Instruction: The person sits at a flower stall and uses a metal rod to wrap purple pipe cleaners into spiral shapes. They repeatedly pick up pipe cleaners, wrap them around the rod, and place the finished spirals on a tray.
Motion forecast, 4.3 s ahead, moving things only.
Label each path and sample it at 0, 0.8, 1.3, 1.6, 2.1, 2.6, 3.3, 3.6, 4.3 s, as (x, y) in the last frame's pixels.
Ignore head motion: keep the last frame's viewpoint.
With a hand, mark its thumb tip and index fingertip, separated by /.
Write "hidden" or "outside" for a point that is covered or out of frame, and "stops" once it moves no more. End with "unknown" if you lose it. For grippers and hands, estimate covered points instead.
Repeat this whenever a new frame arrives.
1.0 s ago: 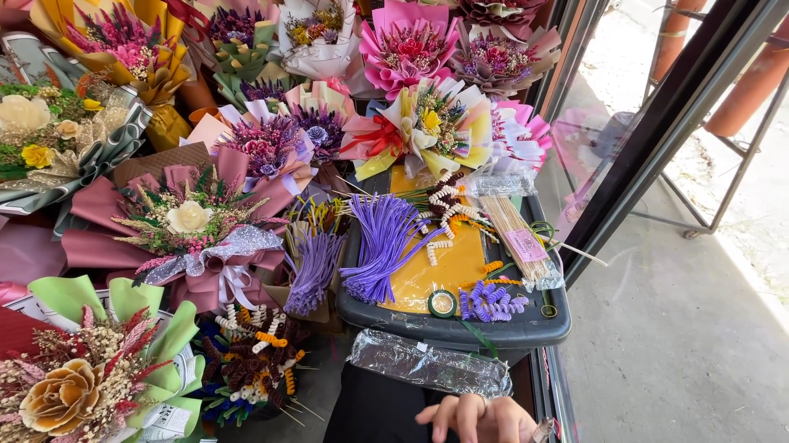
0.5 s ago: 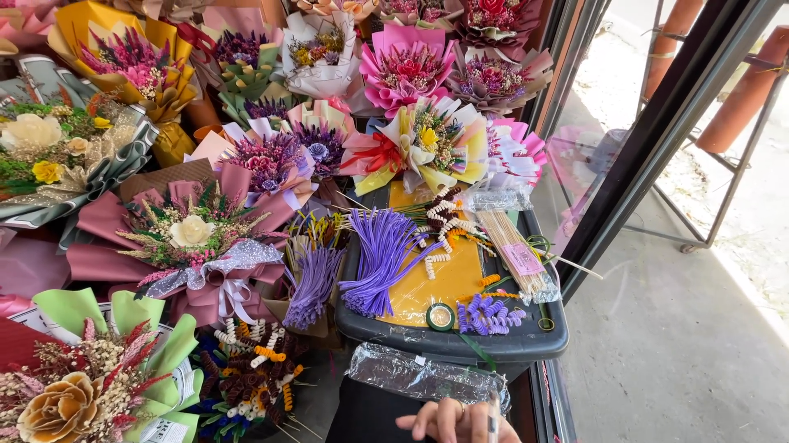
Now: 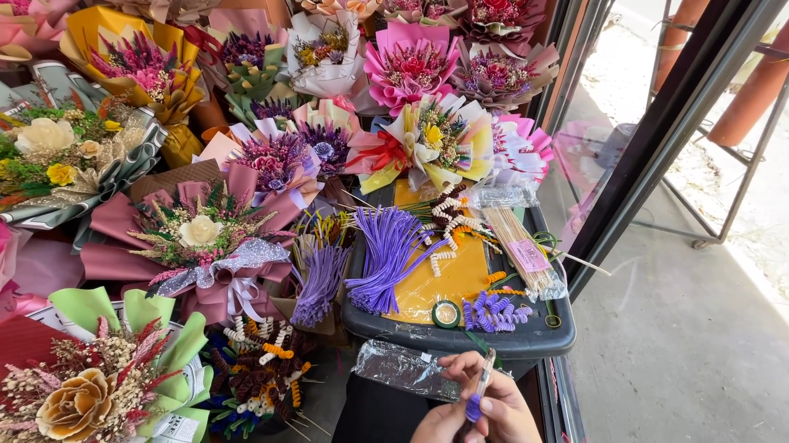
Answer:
thin metal rod: (478, 394) (480, 411) (489, 413) (494, 400) (480, 392) (472, 391) (470, 394) (472, 392) (462, 404)
coiled purple pipe cleaner: (473, 407) (477, 421) (486, 431) (493, 410) (479, 393) (473, 390) (472, 392) (472, 392) (471, 404)
right hand: (478, 396)/(463, 395) (484, 408)/(469, 412) (480, 437)/(474, 440) (494, 420)/(476, 429) (492, 380)/(486, 355) (494, 381)/(485, 367) (488, 387)/(495, 394) (485, 391)/(490, 394) (485, 407)/(471, 394)

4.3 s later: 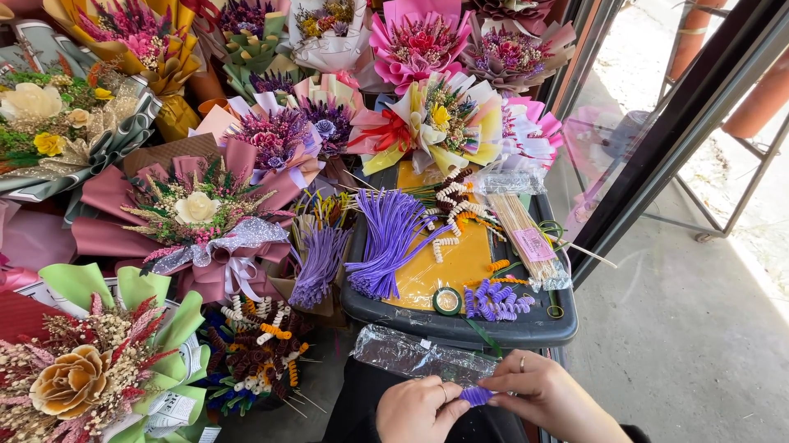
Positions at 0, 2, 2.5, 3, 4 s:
thin metal rod: (466, 396) hidden hidden hidden (473, 372)
coiled purple pipe cleaner: (476, 396) hidden hidden (484, 413) (468, 374)

